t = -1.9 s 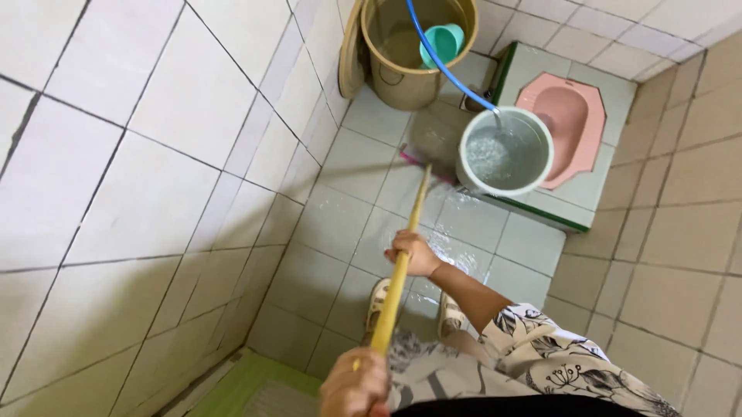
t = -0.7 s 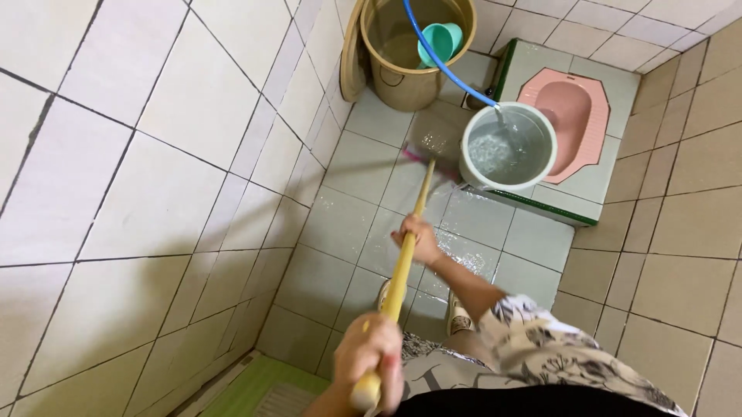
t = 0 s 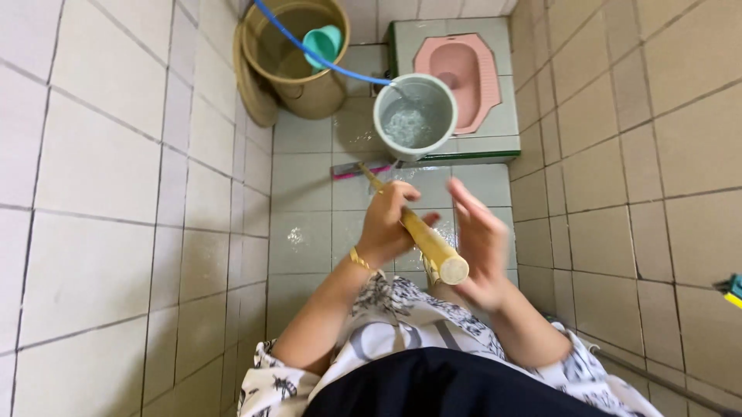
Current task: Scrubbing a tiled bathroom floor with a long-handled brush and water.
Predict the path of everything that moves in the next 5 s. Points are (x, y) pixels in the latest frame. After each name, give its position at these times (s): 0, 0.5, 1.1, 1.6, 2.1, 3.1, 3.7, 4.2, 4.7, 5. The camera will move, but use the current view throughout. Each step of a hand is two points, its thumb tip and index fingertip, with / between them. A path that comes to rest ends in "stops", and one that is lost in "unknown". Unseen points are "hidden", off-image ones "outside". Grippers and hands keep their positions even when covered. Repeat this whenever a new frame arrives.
long yellow-handled floor brush: (400, 208) (478, 239) (450, 227) (431, 224) (440, 232) (471, 255) (469, 257) (471, 255) (420, 218) (488, 246)
left hand: (438, 216)/(418, 200) (480, 234)/(466, 237) (458, 222)/(451, 231) (444, 215)/(435, 228) (455, 224)/(447, 236) (505, 251)/(488, 266) (500, 254)/(485, 269) (501, 258)/(490, 264) (435, 207)/(431, 216) (510, 241)/(498, 247)
right hand: (445, 281)/(451, 199) (628, 333)/(669, 300) (531, 296)/(521, 304) (502, 303)/(505, 325) (530, 305)/(533, 327) (657, 356)/(654, 374) (641, 377)/(635, 393) (678, 368)/(679, 384) (582, 275)/(576, 287) (711, 277)/outside

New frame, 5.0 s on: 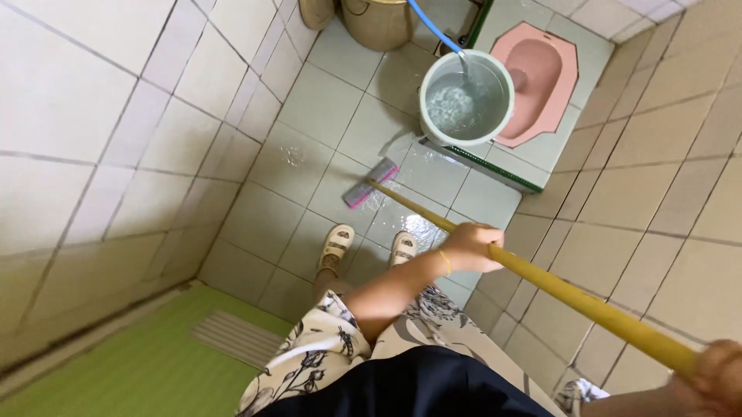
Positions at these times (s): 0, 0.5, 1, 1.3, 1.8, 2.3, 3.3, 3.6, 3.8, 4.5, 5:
long yellow-handled floor brush: (481, 246) (520, 239) (490, 237) (541, 272) (545, 266) (514, 247) (484, 246) (492, 249) (517, 255) (531, 255) (542, 273)
left hand: (504, 251)/(490, 251) (516, 239)/(509, 243) (476, 233)/(469, 235) (554, 271)/(533, 278) (545, 261)/(525, 268) (502, 237)/(480, 244) (471, 239)/(455, 243) (469, 236)/(459, 243) (489, 239)/(476, 249) (502, 245)/(487, 249) (502, 262)/(493, 257)
right hand: (673, 369)/(708, 391) outside (719, 345)/(722, 366) outside outside outside (731, 372)/(716, 398) outside outside outside outside

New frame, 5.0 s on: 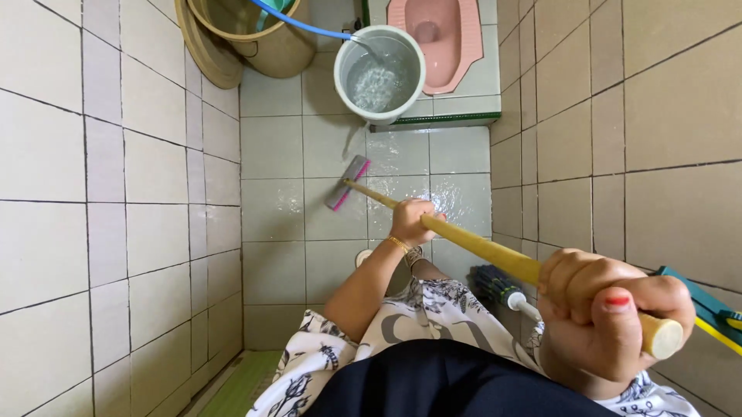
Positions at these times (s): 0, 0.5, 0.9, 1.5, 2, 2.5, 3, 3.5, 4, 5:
long yellow-handled floor brush: (427, 221) (363, 190) (335, 189) (330, 173) (333, 196) (338, 221) (340, 213) (361, 198) (336, 193) (394, 213)
left hand: (434, 223)/(422, 221) (374, 184)/(369, 169) (362, 174)/(346, 188) (361, 159)/(359, 156) (369, 179)/(355, 194) (373, 201)/(362, 217) (373, 182)/(365, 206) (394, 187)/(384, 193) (362, 184)/(357, 194) (418, 211)/(416, 214)
right hand: (604, 288)/(607, 316) (406, 249)/(415, 263) (316, 250)/(341, 257) (292, 199)/(320, 213) (305, 264)/(335, 268) (319, 300)/(347, 305) (319, 281)/(360, 289) (405, 257)/(424, 255) (429, 232)/(440, 244) (542, 272)/(557, 281)

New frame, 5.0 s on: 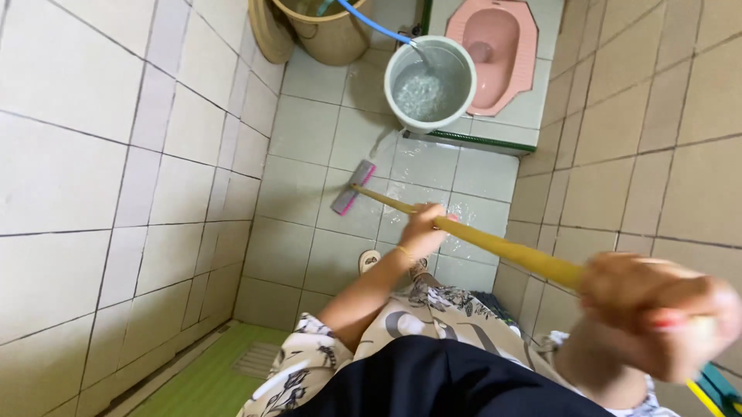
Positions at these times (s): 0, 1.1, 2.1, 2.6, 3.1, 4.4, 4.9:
long yellow-handled floor brush: (438, 221) (403, 217) (234, 251) (287, 271) (287, 300) (261, 221) (365, 249)
left hand: (447, 222)/(445, 225) (424, 208)/(417, 217) (242, 362)/(232, 366) outside outside (245, 297)/(252, 300) (413, 249)/(387, 203)
right hand: (615, 314)/(640, 327) (536, 317)/(543, 323) (295, 260)/(264, 221) (303, 259)/(317, 259) (279, 303)/(300, 300) (285, 220)/(293, 191) (420, 338)/(438, 317)

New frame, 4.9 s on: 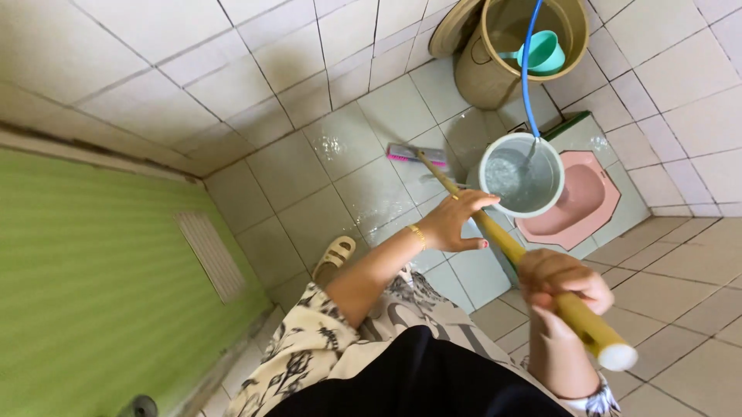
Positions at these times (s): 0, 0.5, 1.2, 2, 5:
long yellow-handled floor brush: (481, 218) (507, 256) (445, 256) (391, 168) (307, 208)
teal plastic water dipper: (539, 52) (539, 52) (539, 52) hidden (558, 65)
left hand: (488, 245)/(496, 200) (499, 247)/(498, 247) (445, 228)/(440, 242) (403, 151)/(388, 168) (257, 240)/(260, 227)
right hand: (536, 300)/(553, 296) (705, 376)/(690, 363) outside (455, 217)/(466, 203) (574, 69)/(584, 60)

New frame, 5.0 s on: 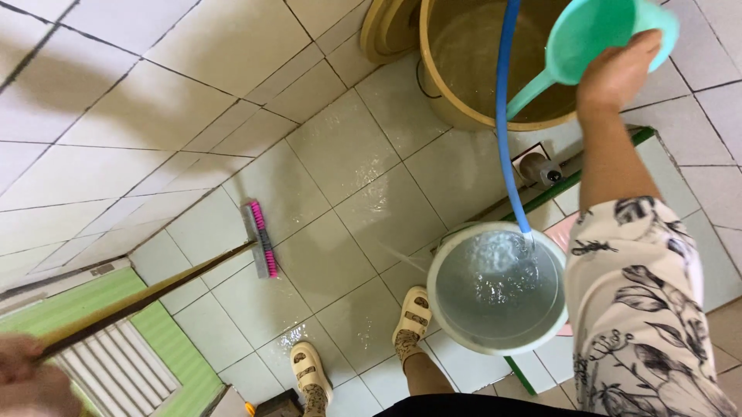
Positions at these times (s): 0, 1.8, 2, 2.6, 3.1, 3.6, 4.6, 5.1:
long yellow-handled floor brush: (156, 290) hidden hidden outside outside outside (196, 397) (194, 356)
teal plastic water dipper: (597, 41) (522, 236) (537, 243) (495, 294) (350, 313) (341, 247) (539, 268) (504, 241)
right hand: (623, 48)/(643, 33) (513, 261)/(532, 257) (522, 267)/(533, 270) (507, 352)/(509, 342) (371, 344)/(381, 325) (341, 293)/(349, 272) (502, 299)/(519, 288) (494, 274)/(499, 272)

